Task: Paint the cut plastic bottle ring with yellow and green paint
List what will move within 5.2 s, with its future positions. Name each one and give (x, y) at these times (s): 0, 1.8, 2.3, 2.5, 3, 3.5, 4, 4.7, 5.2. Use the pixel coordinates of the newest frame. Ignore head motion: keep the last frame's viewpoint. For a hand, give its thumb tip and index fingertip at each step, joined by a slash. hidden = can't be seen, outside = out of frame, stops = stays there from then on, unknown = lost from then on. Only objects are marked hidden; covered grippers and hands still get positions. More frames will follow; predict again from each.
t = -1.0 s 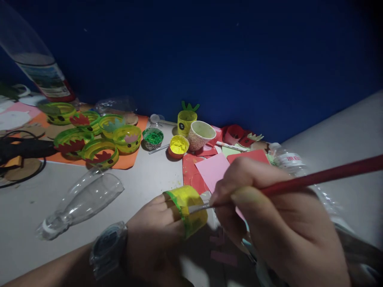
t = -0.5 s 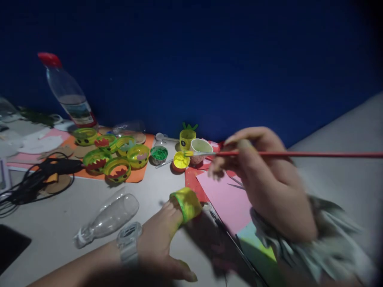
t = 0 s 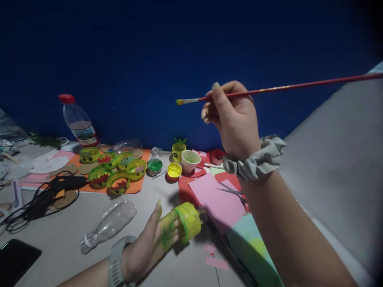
yellow and green plastic bottle ring: (187, 221) (161, 197) (163, 198) (164, 198) (166, 202) (167, 203) (169, 205) stops
long red paintbrush: (276, 88) (222, 201) (187, 214) (191, 214) (202, 196) (207, 197) (209, 196) (210, 198) (214, 177)
left hand: (163, 200)/(195, 211) (143, 216)/(169, 199) unknown
right hand: (213, 81)/(215, 96) (190, 195)/(179, 197) (172, 206)/(166, 204) (174, 206)/(168, 201) (176, 197)/(173, 199) (177, 197)/(175, 199) (177, 197)/(178, 201) (178, 200)/(177, 203) (182, 191)/(179, 198)

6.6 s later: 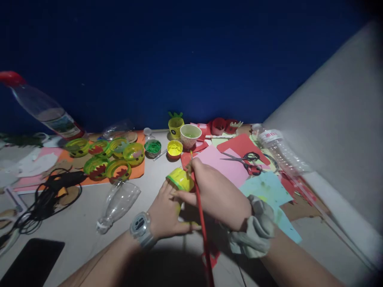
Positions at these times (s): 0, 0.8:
yellow and green plastic bottle ring: (181, 181) (175, 187)
long red paintbrush: (202, 219) (207, 236)
left hand: (201, 232)/(193, 183) (184, 210)/(184, 184)
right hand: (178, 192)/(191, 176) (181, 185)/(186, 187)

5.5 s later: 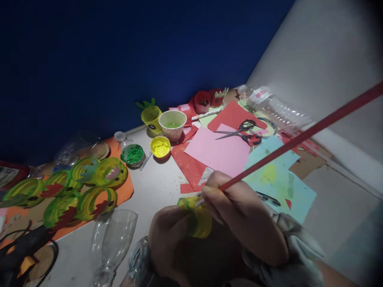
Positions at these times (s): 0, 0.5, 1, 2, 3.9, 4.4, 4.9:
yellow and green plastic bottle ring: hidden hidden (183, 193) (177, 188) hidden (173, 191) (173, 191)
long red paintbrush: (281, 150) (290, 211) (237, 228) (252, 223) (296, 267) (294, 266) (293, 256)
right hand: (207, 179)/(219, 203) (224, 166)/(210, 169) (180, 205)/(183, 179) (211, 175)/(199, 156) (208, 229)/(197, 229) (206, 230)/(199, 237) (209, 227)/(201, 235)

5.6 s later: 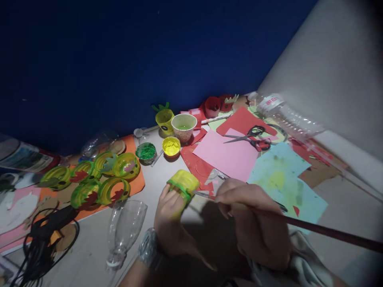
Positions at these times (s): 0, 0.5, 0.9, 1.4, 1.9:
yellow and green plastic bottle ring: (184, 186) (191, 187) (196, 189) (201, 193) (203, 195)
long red paintbrush: (286, 220) (289, 209) (290, 202) (290, 203) (289, 188)
left hand: (221, 268)/(199, 190) (228, 256)/(206, 197) (227, 256)/(208, 195) (234, 262)/(216, 199) (240, 274)/(222, 202)

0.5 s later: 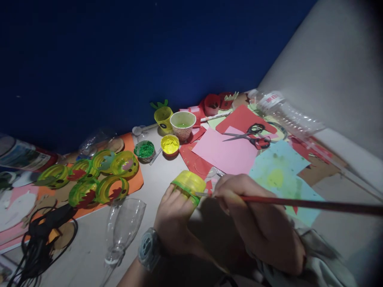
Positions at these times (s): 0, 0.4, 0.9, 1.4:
yellow and green plastic bottle ring: (189, 186) (194, 188) (199, 191) (201, 193)
long red paintbrush: (286, 208) (288, 200) (287, 202) (287, 186)
left hand: (224, 254)/(204, 195) (224, 254)/(206, 194) (231, 260)/(214, 197) (237, 272)/(219, 200)

